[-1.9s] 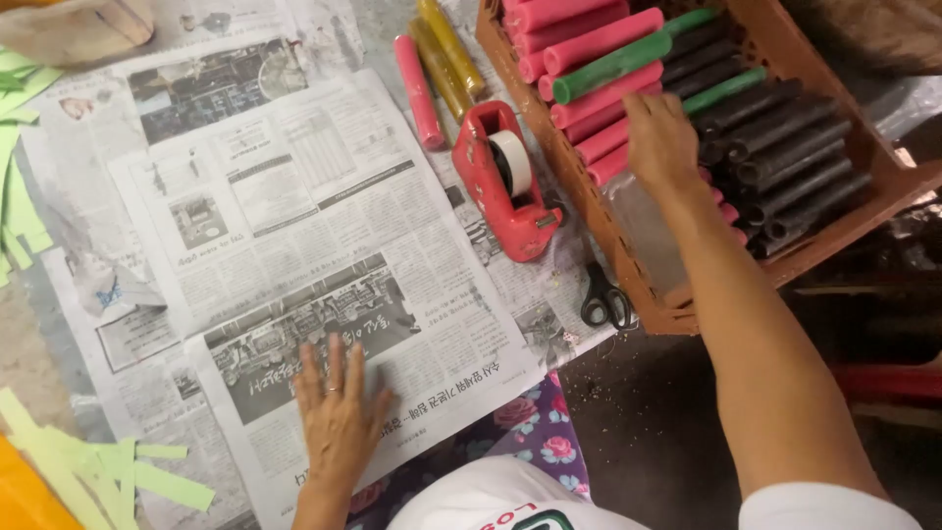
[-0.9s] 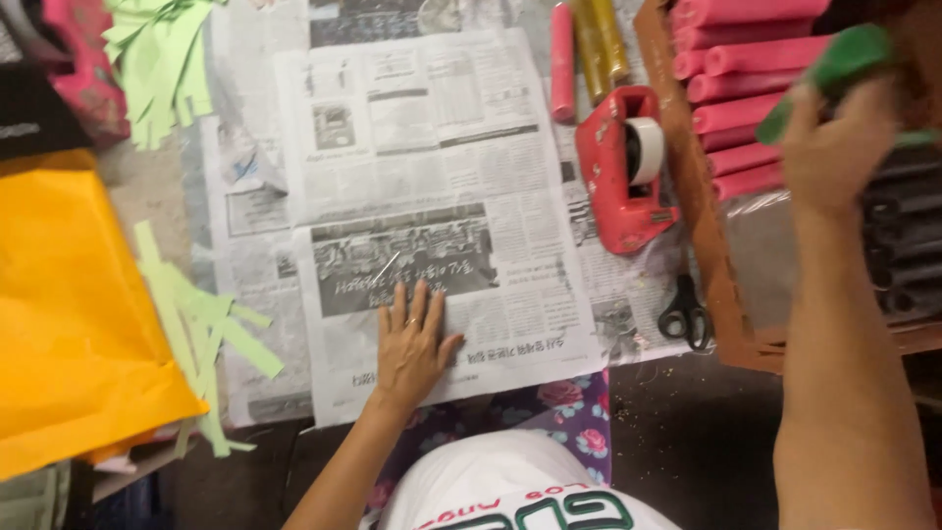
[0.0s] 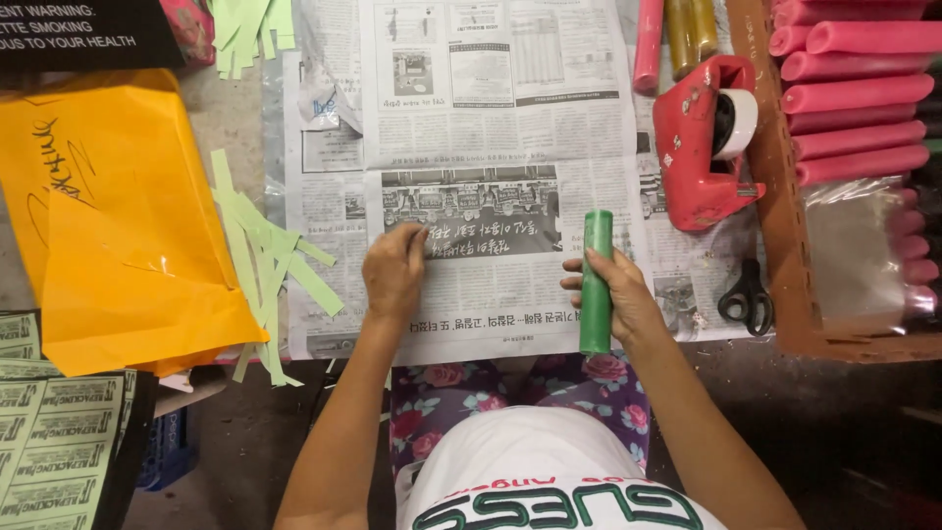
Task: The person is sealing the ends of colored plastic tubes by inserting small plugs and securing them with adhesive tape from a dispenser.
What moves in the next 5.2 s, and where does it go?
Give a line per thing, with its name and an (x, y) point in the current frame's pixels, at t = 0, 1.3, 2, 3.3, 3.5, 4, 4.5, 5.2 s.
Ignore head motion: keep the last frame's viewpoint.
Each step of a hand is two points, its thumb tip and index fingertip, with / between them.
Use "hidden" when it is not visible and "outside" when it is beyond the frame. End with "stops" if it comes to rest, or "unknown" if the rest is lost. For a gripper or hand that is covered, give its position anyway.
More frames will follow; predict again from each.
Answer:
green tube-shaped candle: (596, 281) (678, 288) (653, 270) (609, 233) (556, 223) (510, 260) (518, 260) (539, 249)
clear plastic wrapping sheet: (449, 236) (511, 235) (492, 273) (504, 276) (503, 262) (491, 270) (490, 267) (498, 269)
left hand: (430, 233)/(430, 234) (510, 220)/(507, 189) (524, 375)/(519, 293) (533, 291)/(536, 287) (532, 280)/(534, 278) (515, 290)/(516, 300) (511, 287)/(516, 284) (518, 297)/(513, 302)
right hand: (588, 250)/(583, 250) (673, 258)/(672, 257) (664, 250)/(646, 246) (613, 225)/(599, 215) (554, 245)/(549, 197) (512, 271)/(496, 244) (516, 265)/(503, 241) (540, 251)/(523, 229)

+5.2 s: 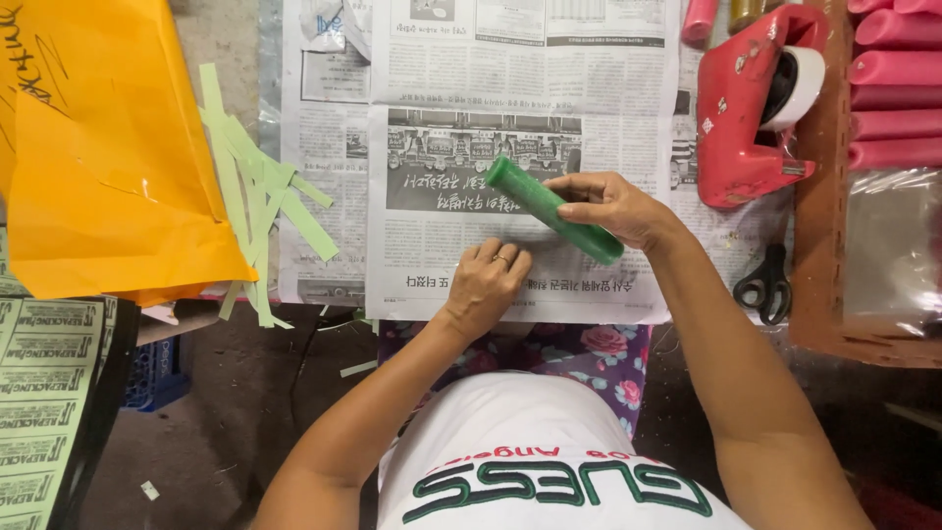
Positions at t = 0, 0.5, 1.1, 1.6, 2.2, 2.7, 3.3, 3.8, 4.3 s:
green tube-shaped candle: (555, 211) (528, 222) (520, 235) (532, 232) (544, 227) (531, 225) (539, 224) stops
clear plastic wrapping sheet: (508, 228) (504, 228) (510, 236) (529, 232) (544, 227) (531, 228) (539, 232) (550, 233) (552, 234)
left hand: (525, 260)/(519, 265) (521, 247)/(522, 252) (521, 251)/(521, 259) (524, 247)/(521, 259) (529, 231)/(530, 236) (486, 239)/(492, 210) (506, 245)/(514, 209) (521, 232)/(524, 214) (521, 232)/(525, 213)
right hand: (556, 213)/(540, 187) (530, 229)/(514, 200) (529, 249)/(516, 221) (534, 242)/(524, 220) (564, 254)/(561, 219) (572, 240)/(564, 213) (572, 236)/(568, 214) (617, 209)/(624, 187) (794, 162)/(838, 114)

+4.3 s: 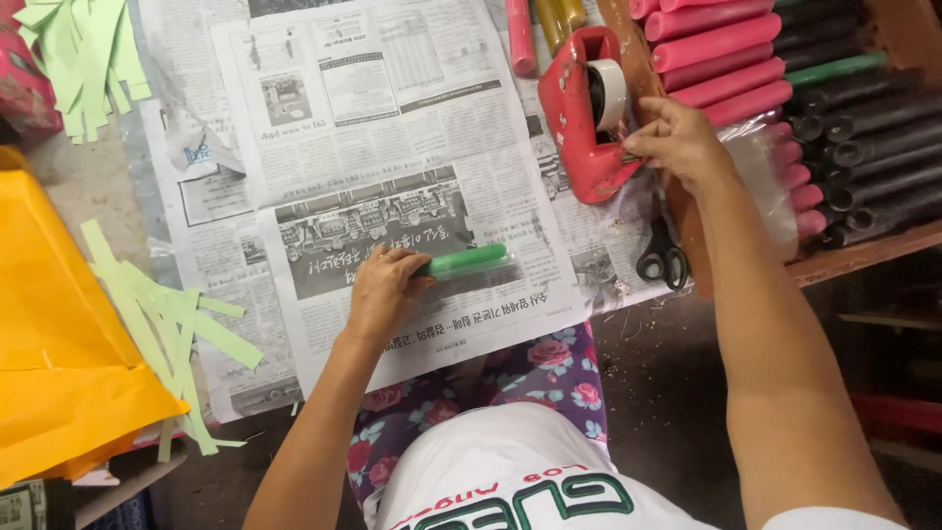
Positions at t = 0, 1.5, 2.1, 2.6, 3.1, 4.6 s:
green tube-shaped candle: (449, 266) (439, 259) (435, 259) (433, 259) (435, 264) (453, 237)
clear plastic wrapping sheet: (459, 272) (443, 266) (435, 263) (431, 263) (435, 265) (454, 240)
left hand: (431, 280)/(428, 262) (430, 270)/(429, 256) (430, 272)/(429, 258) (429, 271)/(428, 257) (430, 265)/(425, 252) (438, 259)/(438, 218)
right hand: (629, 150)/(649, 101) (458, 275)/(485, 222) (450, 266)/(488, 211) (441, 279)/(426, 257) (449, 274)/(439, 259) (468, 248)/(458, 225)

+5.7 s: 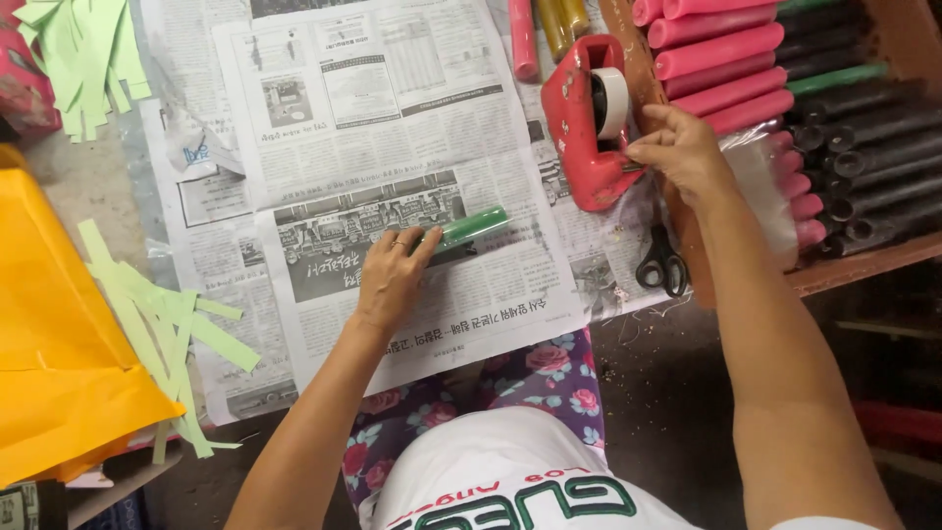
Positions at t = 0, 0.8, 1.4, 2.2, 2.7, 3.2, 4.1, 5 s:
green tube-shaped candle: (452, 234) (449, 225) (438, 234) (446, 227) (464, 198) (443, 202) (457, 206) (443, 193)
clear plastic wrapping sheet: (456, 238) (449, 228) (439, 237) (446, 227) (464, 198) (443, 202) (457, 206) (443, 193)
left hand: (424, 250)/(437, 232) (426, 248)/(436, 232) (427, 262)/(438, 247) (419, 262)/(433, 224) (460, 248)/(440, 206) (459, 216)/(440, 167) (476, 220)/(459, 171) (458, 200)/(433, 139)
right hand: (628, 154)/(648, 106) (545, 246)/(566, 204) (448, 230)/(471, 192) (460, 245)/(480, 181) (457, 205)/(488, 169) (450, 229)/(463, 153) (633, 193)/(664, 161) (477, 157)/(481, 102)

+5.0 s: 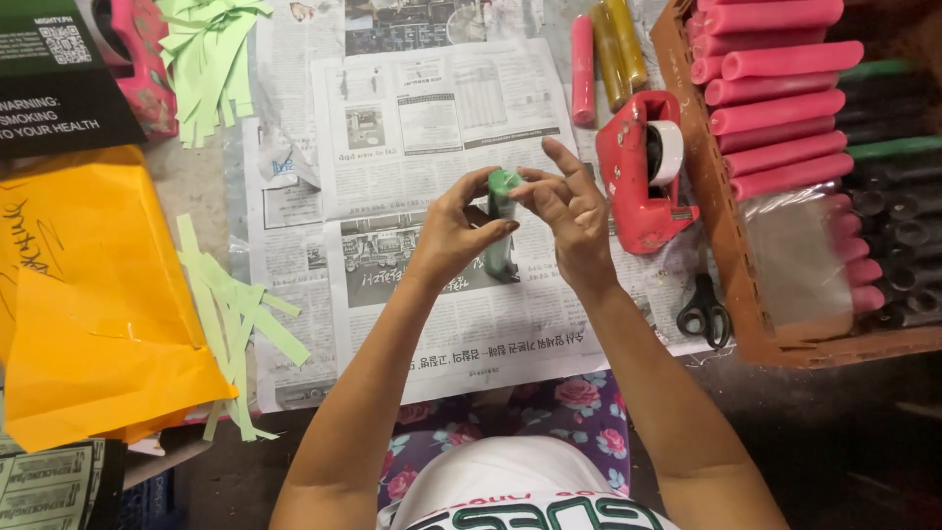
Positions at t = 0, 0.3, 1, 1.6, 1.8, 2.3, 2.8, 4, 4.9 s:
green tube-shaped candle: (502, 218) (501, 215) (530, 243) (513, 242) (514, 235) (515, 230) (509, 225) (541, 233) (539, 262)
clear plastic wrapping sheet: (502, 218) (501, 215) (530, 243) (513, 242) (514, 235) (515, 230) (509, 225) (541, 233) (539, 262)
left hand: (516, 225)/(499, 169) (526, 219)/(501, 168) (539, 261)/(519, 199) (529, 262)/(523, 219) (533, 255)/(520, 213) (535, 248)/(517, 206) (532, 228)/(500, 199) (558, 246)/(549, 211) (551, 292)/(551, 248)
right hand: (541, 188)/(549, 140) (538, 181)/(549, 133) (517, 206)/(553, 136) (663, 180)/(677, 158) (689, 200)/(711, 169) (698, 240)/(729, 203) (659, 258)/(684, 242) (541, 206)/(593, 139) (567, 252)/(524, 249)

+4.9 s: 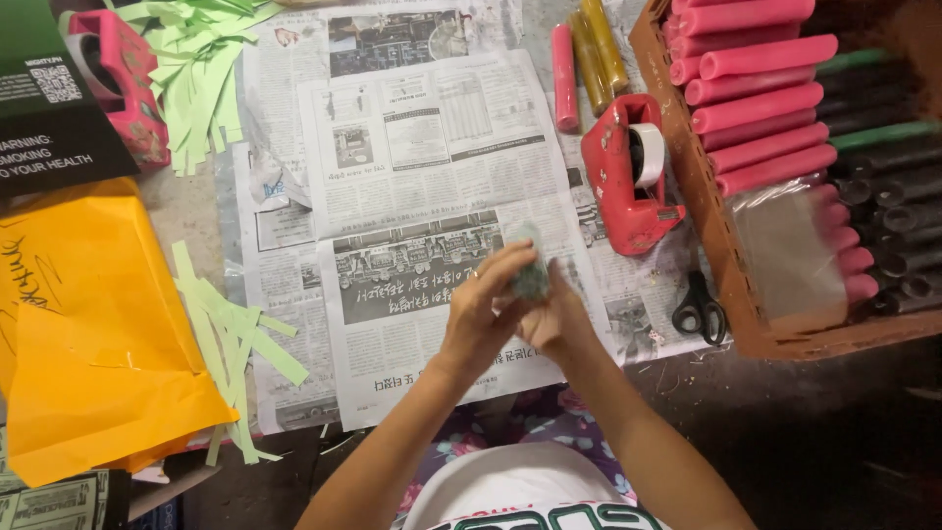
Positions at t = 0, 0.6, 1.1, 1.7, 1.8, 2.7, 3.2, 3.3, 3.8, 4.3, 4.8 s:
green tube-shaped candle: (528, 268) (506, 223) (499, 225) (499, 225) (499, 227) (499, 220) (498, 215) (498, 213) (500, 213) (514, 229) (517, 233)
clear plastic wrapping sheet: (528, 268) (506, 223) (499, 225) (499, 225) (499, 227) (499, 220) (498, 215) (498, 213) (500, 213) (514, 229) (517, 233)
left hand: (540, 297)/(536, 254) (514, 245)/(479, 193) (510, 222)/(495, 185) (513, 239)/(494, 201) (516, 240)/(497, 202) (515, 229)/(493, 192) (511, 220)/(501, 183) (513, 219)/(501, 182) (513, 217)/(506, 176) (528, 242)/(517, 194) (530, 258)/(524, 208)
right hand: (556, 256)/(515, 255) (489, 248)/(496, 219) (481, 238)/(483, 222) (683, 190)/(713, 158) (670, 190)/(699, 164) (637, 268)/(658, 250) (537, 193)/(549, 145) (536, 192)/(548, 145) (517, 196)/(547, 133) (513, 205)/(547, 126) (511, 205)/(514, 169)

